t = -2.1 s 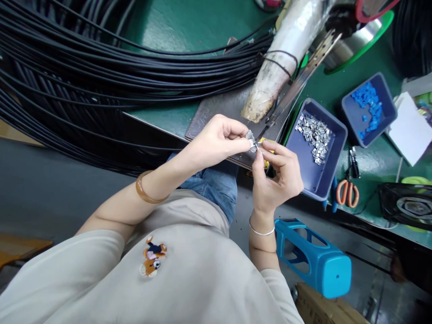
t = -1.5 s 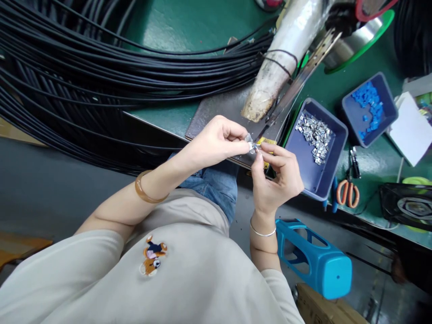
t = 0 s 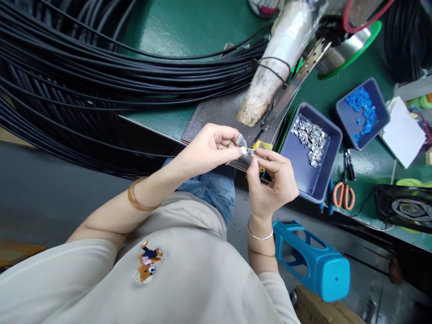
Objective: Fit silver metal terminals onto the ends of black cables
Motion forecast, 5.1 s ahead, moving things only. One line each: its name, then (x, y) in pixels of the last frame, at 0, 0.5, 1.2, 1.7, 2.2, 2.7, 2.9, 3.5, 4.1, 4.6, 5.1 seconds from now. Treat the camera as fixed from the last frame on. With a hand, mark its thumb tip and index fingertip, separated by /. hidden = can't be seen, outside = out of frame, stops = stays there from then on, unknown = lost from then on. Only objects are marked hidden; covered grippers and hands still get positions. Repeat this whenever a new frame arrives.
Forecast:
black cable: (154, 155) (154, 153) (153, 154) (150, 162) (99, 174) (94, 174) (102, 171) (149, 160) (155, 153) stops
silver metal terminal: (249, 151) (252, 149) (249, 152) (240, 190) (221, 190) (209, 173) (225, 169) (248, 156) (251, 151) stops
left hand: (246, 155)/(238, 158) (248, 149)/(242, 154) (244, 154)/(238, 159) (232, 188)/(229, 195) (212, 190)/(210, 195) (200, 178)/(198, 178) (217, 173)/(211, 175) (243, 160)/(236, 162) (246, 154)/(239, 159) stops
right hand: (253, 161)/(253, 161) (255, 156)/(254, 156) (253, 159)/(253, 161) (293, 177)/(292, 177) (249, 163)/(261, 181) (252, 165)/(263, 181) (255, 159)/(267, 174) (252, 167)/(252, 168) (254, 161)/(253, 160) stops

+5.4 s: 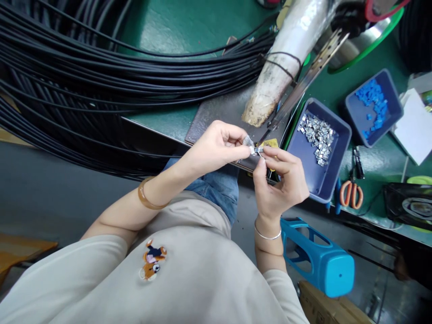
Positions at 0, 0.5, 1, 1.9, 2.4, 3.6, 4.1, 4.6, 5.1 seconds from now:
silver metal terminal: (258, 150) (257, 153) (259, 149) (254, 159) (255, 156) (259, 148) stops
left hand: (252, 154)/(242, 159) (249, 154)/(242, 164) (249, 152)/(245, 159) (250, 164)/(243, 170) (250, 160)/(244, 167) (253, 153)/(244, 158) (251, 155)/(242, 160) (252, 156)/(244, 162) (253, 153)/(246, 161)

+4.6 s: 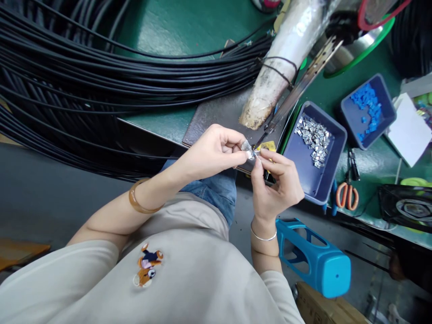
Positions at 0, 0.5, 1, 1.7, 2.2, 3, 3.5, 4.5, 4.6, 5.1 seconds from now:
black cable: (155, 157) (156, 155) (156, 154) (156, 156) (152, 160) (134, 172) (148, 167) stops
silver metal terminal: (255, 155) (256, 153) (256, 154) (255, 154) (251, 162) (247, 174) (252, 168) (248, 177) stops
left hand: (249, 159)/(241, 164) (250, 156)/(243, 164) (249, 157)/(242, 164) (250, 158)/(243, 165) (239, 168)/(239, 166) (239, 182)/(231, 186) (238, 172)/(239, 181) (240, 178)/(235, 189) (240, 178)/(234, 188) (239, 181)/(231, 192)
right hand: (256, 162)/(258, 161) (256, 160)/(257, 160) (256, 161)/(257, 162) (254, 161)/(255, 162) (254, 167)/(255, 170) (255, 175)/(256, 175) (283, 176)/(283, 177) (249, 179)/(246, 175) (249, 180)/(246, 175) (249, 182)/(245, 178)

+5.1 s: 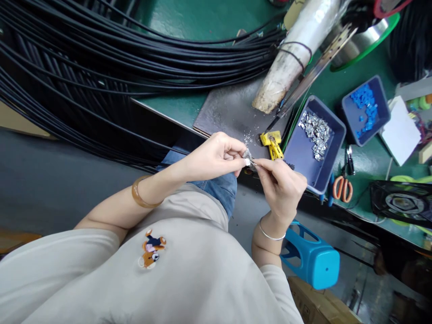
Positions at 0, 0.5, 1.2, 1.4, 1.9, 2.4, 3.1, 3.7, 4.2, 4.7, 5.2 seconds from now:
black cable: (162, 146) (163, 144) (165, 144) (166, 143) (164, 142) (164, 141) (170, 135) (171, 134) stops
silver metal terminal: (254, 162) (258, 162) (266, 156) (264, 155) (258, 155) (262, 148) (263, 137) stops
left hand: (248, 164)/(240, 174) (252, 164)/(251, 168) (255, 160)/(251, 165) (256, 159)/(245, 165) (254, 157)/(247, 163) (254, 152)/(246, 156) (258, 139)/(251, 145) (258, 139)/(252, 145) (259, 141)/(255, 145) (258, 137)/(254, 141) (257, 139)/(256, 140)
right hand: (256, 166)/(253, 162) (262, 162)/(261, 162) (282, 160)/(280, 154) (269, 153)/(264, 162) (255, 160)/(256, 157) (283, 162)/(292, 155) (266, 146)/(266, 148) (265, 147)/(267, 146) stops

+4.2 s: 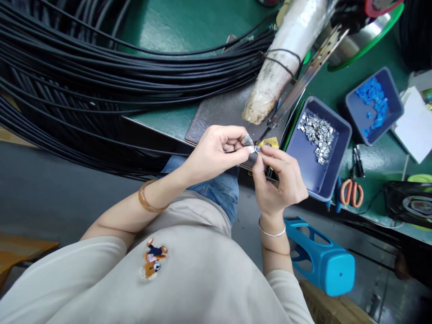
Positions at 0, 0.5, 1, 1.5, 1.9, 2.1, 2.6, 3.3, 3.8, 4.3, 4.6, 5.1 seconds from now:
black cable: (158, 151) (159, 150) (159, 150) (160, 151) (160, 150) (159, 149) (160, 149) (156, 155) (152, 163) (155, 162) (159, 158) (160, 154)
silver metal terminal: (257, 148) (258, 146) (258, 146) (258, 147) (258, 146) (257, 145) (257, 146) (259, 158) (255, 165) (256, 158) (257, 151) (258, 147)
left hand: (252, 153)/(248, 157) (251, 148)/(247, 153) (250, 150)/(248, 152) (252, 151)/(247, 156) (253, 149)/(247, 155) (254, 148)/(245, 157) (253, 148)/(248, 155) (247, 164)/(242, 169) (248, 168)/(243, 174) (249, 163)/(242, 168) (253, 156)/(246, 160) (254, 150)/(247, 154)
right hand: (258, 158)/(259, 157) (261, 155)/(260, 156) (259, 156)/(259, 156) (260, 156)/(260, 156) (261, 155)/(260, 155) (260, 155)/(259, 156) (260, 154)/(258, 154) (280, 167)/(286, 161) (254, 168)/(255, 171) (258, 168)/(260, 170) (258, 162)/(258, 164) (261, 157)/(260, 157)

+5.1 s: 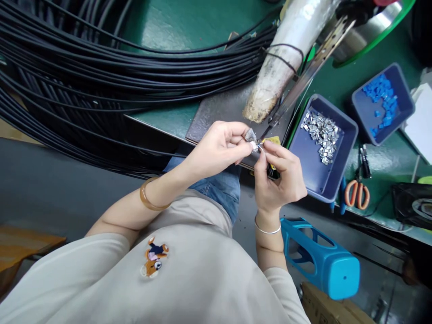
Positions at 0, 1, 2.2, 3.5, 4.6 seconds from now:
black cable: (160, 152) (159, 154) (159, 153) (161, 151) (150, 162)
silver metal terminal: (259, 146) (262, 160) (259, 148) (258, 148) (252, 178)
left hand: (255, 149)/(248, 153) (251, 168)/(248, 169) (253, 150)/(247, 158) (251, 152)/(247, 158) (238, 178)/(237, 181)
right hand: (262, 156)/(260, 156) (270, 166)/(278, 158) (261, 157)/(261, 160) (259, 158)/(260, 161) (262, 175)/(265, 177)

